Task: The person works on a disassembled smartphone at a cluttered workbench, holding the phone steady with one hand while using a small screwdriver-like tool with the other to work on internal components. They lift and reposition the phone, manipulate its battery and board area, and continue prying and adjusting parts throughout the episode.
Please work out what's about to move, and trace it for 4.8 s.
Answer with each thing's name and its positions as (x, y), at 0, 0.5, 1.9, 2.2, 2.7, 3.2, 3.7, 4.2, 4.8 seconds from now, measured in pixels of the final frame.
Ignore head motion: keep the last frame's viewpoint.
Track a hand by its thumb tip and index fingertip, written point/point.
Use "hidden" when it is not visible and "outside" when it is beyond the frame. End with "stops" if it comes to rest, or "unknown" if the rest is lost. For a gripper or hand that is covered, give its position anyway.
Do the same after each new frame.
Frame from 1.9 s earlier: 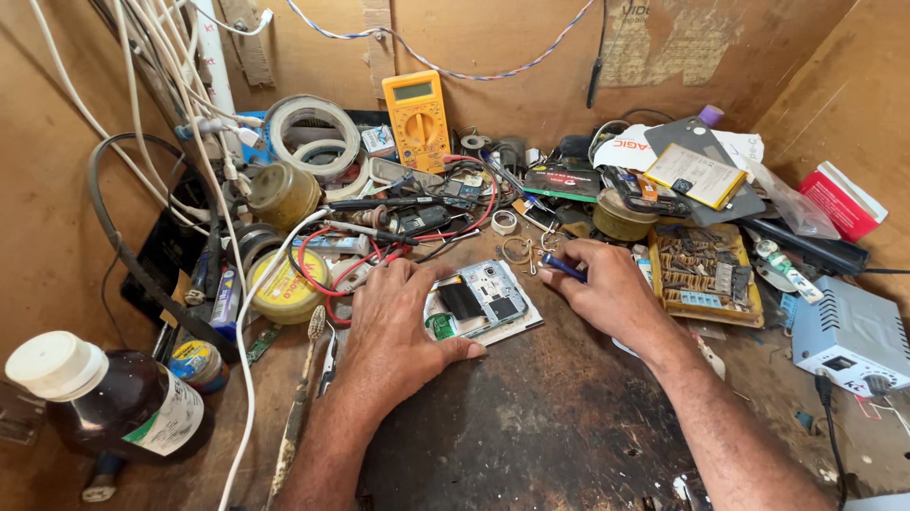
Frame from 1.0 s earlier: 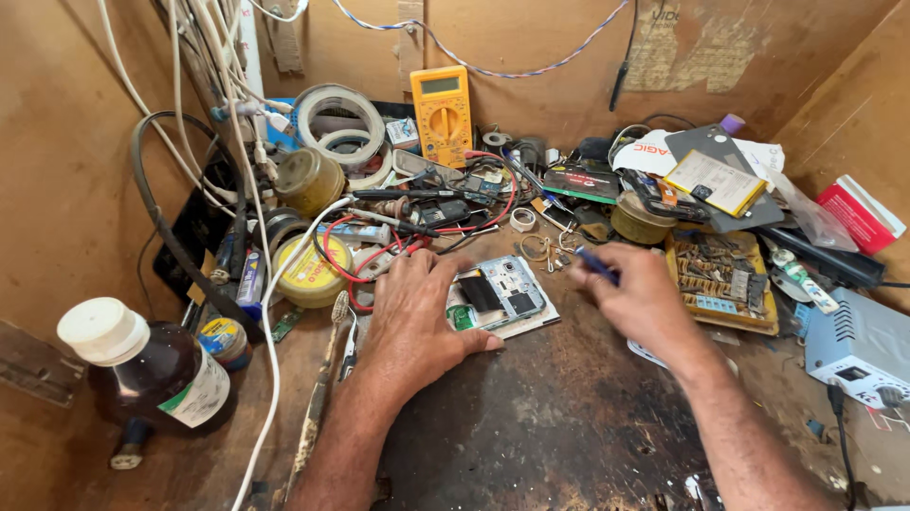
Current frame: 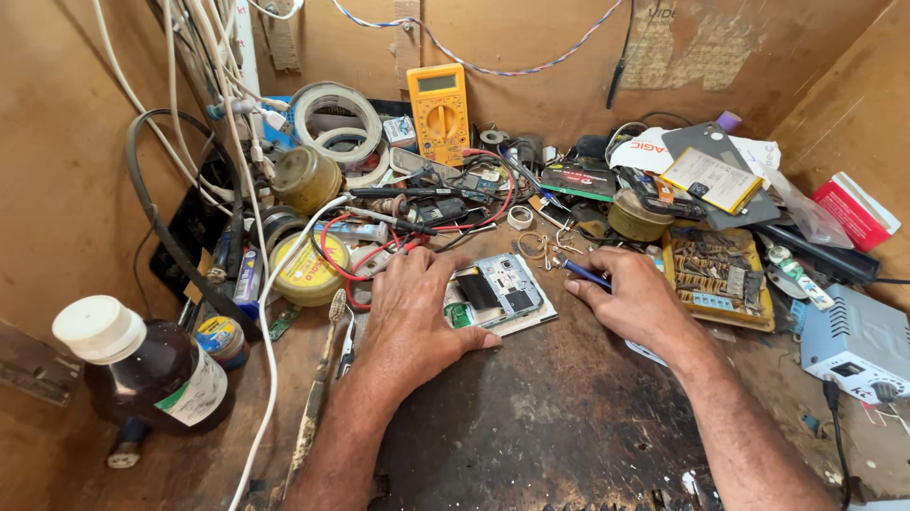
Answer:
small blue screwdriver: (596, 281) (556, 258) (555, 261) (553, 263) (550, 266) (550, 264) (559, 257) (554, 260) (560, 254)
right hand: (571, 287)/(580, 278) (535, 261)/(543, 255) (527, 262)/(537, 262) (523, 270)/(535, 266) (525, 268)/(539, 265) (527, 265)/(535, 259) (536, 262)/(539, 259) (524, 263)/(538, 262) (532, 256)/(540, 259)

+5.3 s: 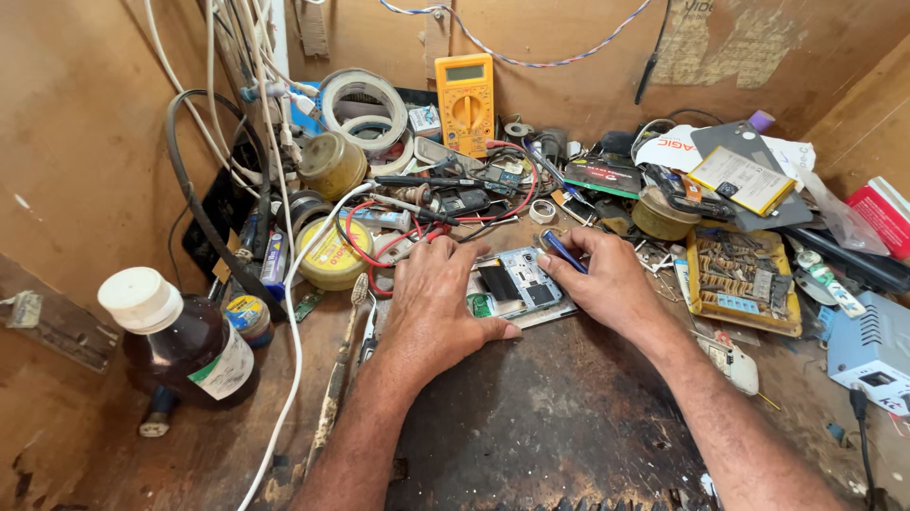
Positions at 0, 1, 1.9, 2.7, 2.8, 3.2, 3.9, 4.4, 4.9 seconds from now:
small blue screwdriver: (572, 257) (581, 243) (612, 207) (603, 224) (600, 224) (599, 228) (594, 229) (583, 219) (573, 214)
left hand: (513, 340)/(486, 247) (514, 332)/(485, 242) (517, 323)/(481, 232) (513, 325)/(478, 236) (513, 325)/(477, 236) (515, 325)/(478, 235) stops
right hand: (543, 261)/(556, 262) (556, 242)/(564, 253) (609, 197)/(625, 180) (601, 212)/(620, 186) (598, 215)/(615, 188) (595, 218)/(612, 192) (591, 218)/(606, 192) (562, 217)/(585, 195) (557, 213)/(583, 203)

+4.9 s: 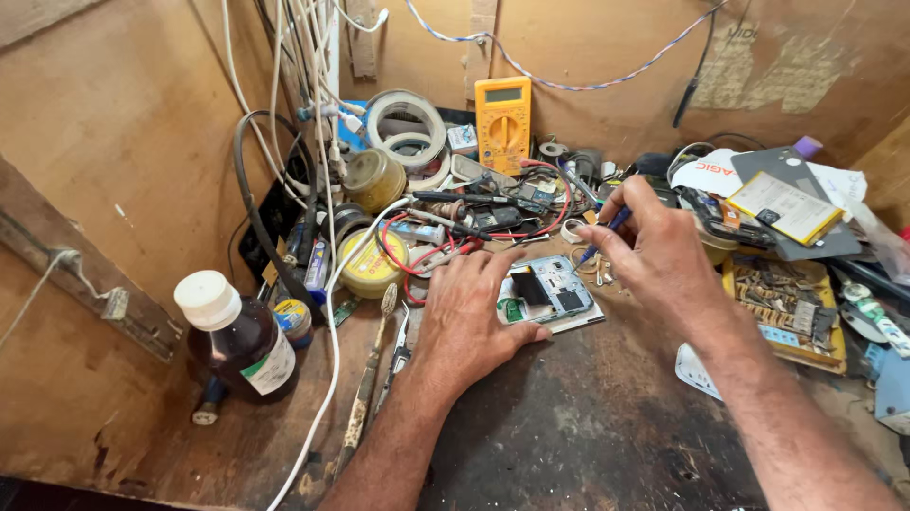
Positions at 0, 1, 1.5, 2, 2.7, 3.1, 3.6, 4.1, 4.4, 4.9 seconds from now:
opened smartphone: (526, 292) (526, 292) (526, 292) (526, 292) (526, 292) (526, 292) (526, 296) (540, 268) (534, 260) (549, 280)
small blue screwdriver: (604, 234) (603, 233) (598, 235) (595, 237) (602, 238) (625, 236) (659, 251) (680, 256) (621, 278) (630, 272)
left hand: (545, 337)/(523, 249) (546, 340)/(531, 288) (544, 338)/(534, 290) (543, 338)/(534, 289) (548, 334)/(536, 286) (543, 338)/(526, 266) (531, 340)/(499, 238) (541, 312)/(500, 215) (548, 299)/(495, 209) (545, 245)/(524, 230)
right hand: (588, 233)/(615, 224) (585, 237)/(601, 216) (583, 235)/(602, 220) (575, 229)/(607, 209) (585, 228)/(619, 206) (606, 229)/(635, 213) (649, 230)/(678, 223) (655, 222)/(647, 239) (593, 250)/(577, 277) (597, 249)/(600, 270)

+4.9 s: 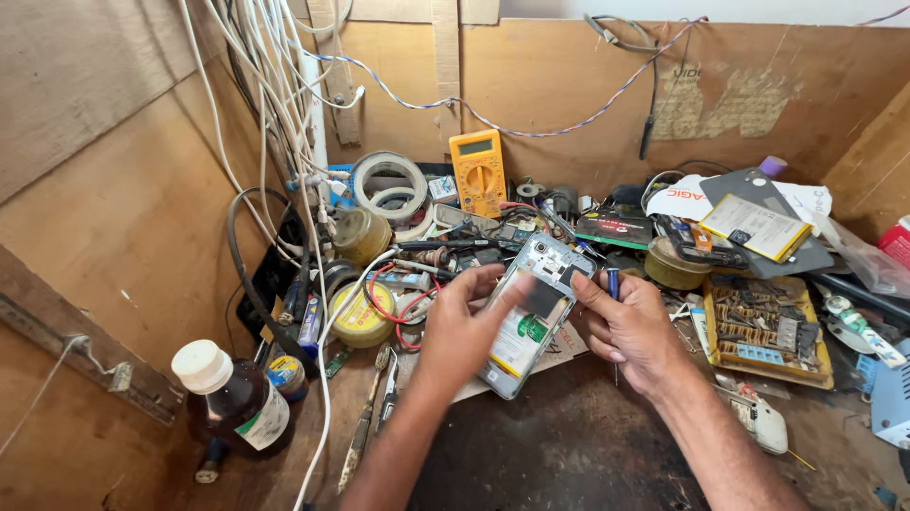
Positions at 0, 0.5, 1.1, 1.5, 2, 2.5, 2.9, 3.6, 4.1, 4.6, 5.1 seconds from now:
opened smartphone: (532, 315) (531, 332) (532, 334) (527, 329) (524, 322) (523, 321) (521, 320) (518, 318) stops
small blue screwdriver: (614, 299) (612, 301) (602, 314) (605, 311) (603, 311) (601, 313) (594, 316) (584, 320) stops
left hand: (527, 281)/(509, 267) (528, 302)/(531, 284) (524, 305)/(524, 287) (516, 304)/(516, 283) (511, 302)/(509, 276) (516, 307)/(509, 279) (513, 308)/(505, 276) (508, 305)/(498, 277) (502, 302)/(493, 275) (503, 300)/(492, 274) (483, 272)/(495, 270)
right hand: (580, 280)/(587, 300) (579, 281)/(581, 300) (553, 320)/(555, 301) (565, 297)/(560, 295) (562, 301)/(560, 306) (556, 312)/(552, 310) (544, 334)/(552, 309) (531, 349)/(549, 317) (556, 305)/(548, 322) (537, 328)/(547, 328) (536, 329)/(554, 325)

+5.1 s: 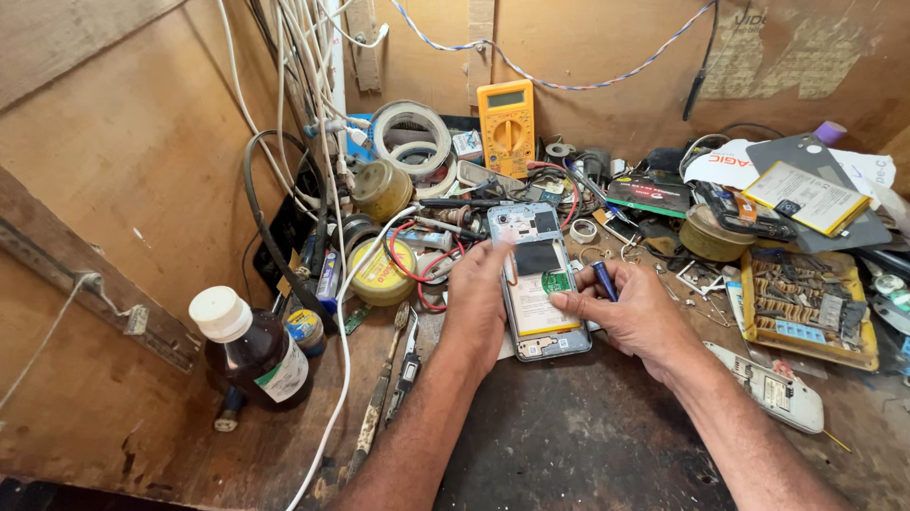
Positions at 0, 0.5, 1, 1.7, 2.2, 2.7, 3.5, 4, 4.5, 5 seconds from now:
opened smartphone: (539, 281) (546, 280) (575, 257) (562, 267) stops
small blue screwdriver: (610, 290) (617, 288) (624, 286) (632, 283) (621, 237) (608, 238) (600, 234) (581, 243) (572, 249) (567, 252)
left hand: (505, 235)/(517, 235) (490, 239)/(523, 238) (560, 276)/(552, 205) (558, 273)/(553, 225) (561, 273)/(553, 222) (571, 270)/(552, 215) (573, 272)/(554, 215) (574, 275)/(550, 216) (570, 282)/(556, 223) (568, 287)/(557, 223)
right hand: (558, 296)/(576, 293) (567, 292)/(578, 291) (599, 277)/(599, 283) (594, 281)/(596, 288) (572, 236)/(580, 243) (563, 237)/(571, 251) (560, 242)/(568, 233) (558, 247)/(577, 240) (554, 256)/(570, 244) (552, 259)/(565, 247)

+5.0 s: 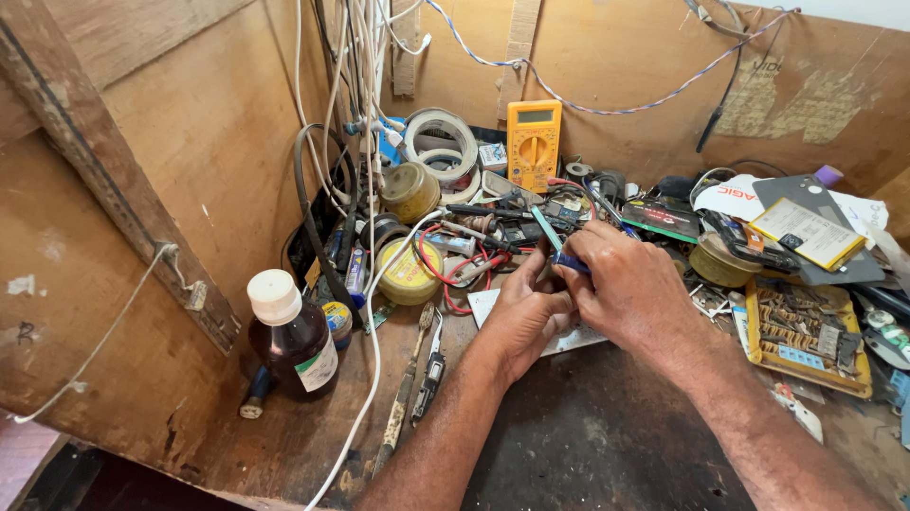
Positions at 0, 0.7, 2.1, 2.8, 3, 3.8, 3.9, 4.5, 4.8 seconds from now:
opened smartphone: (574, 275) (577, 277) (563, 292) (553, 277) (553, 278) stops
small blue screwdriver: (582, 268) (656, 268) (640, 278) (635, 305) (634, 307) (603, 266) (603, 266) (622, 262) (610, 269)
left hand: (577, 302)/(567, 240) (577, 280)/(571, 241) (561, 282)/(559, 259) (550, 266)/(546, 247) (550, 270)/(544, 247) (554, 276)/(544, 248) stops
right hand: (566, 273)/(579, 263) (615, 259)/(618, 267) (598, 273)/(598, 282) (593, 310)/(591, 312) (593, 312)/(593, 316) (564, 265)/(573, 277) (565, 265)/(573, 275) (583, 258)/(587, 274) (570, 265)/(576, 277)

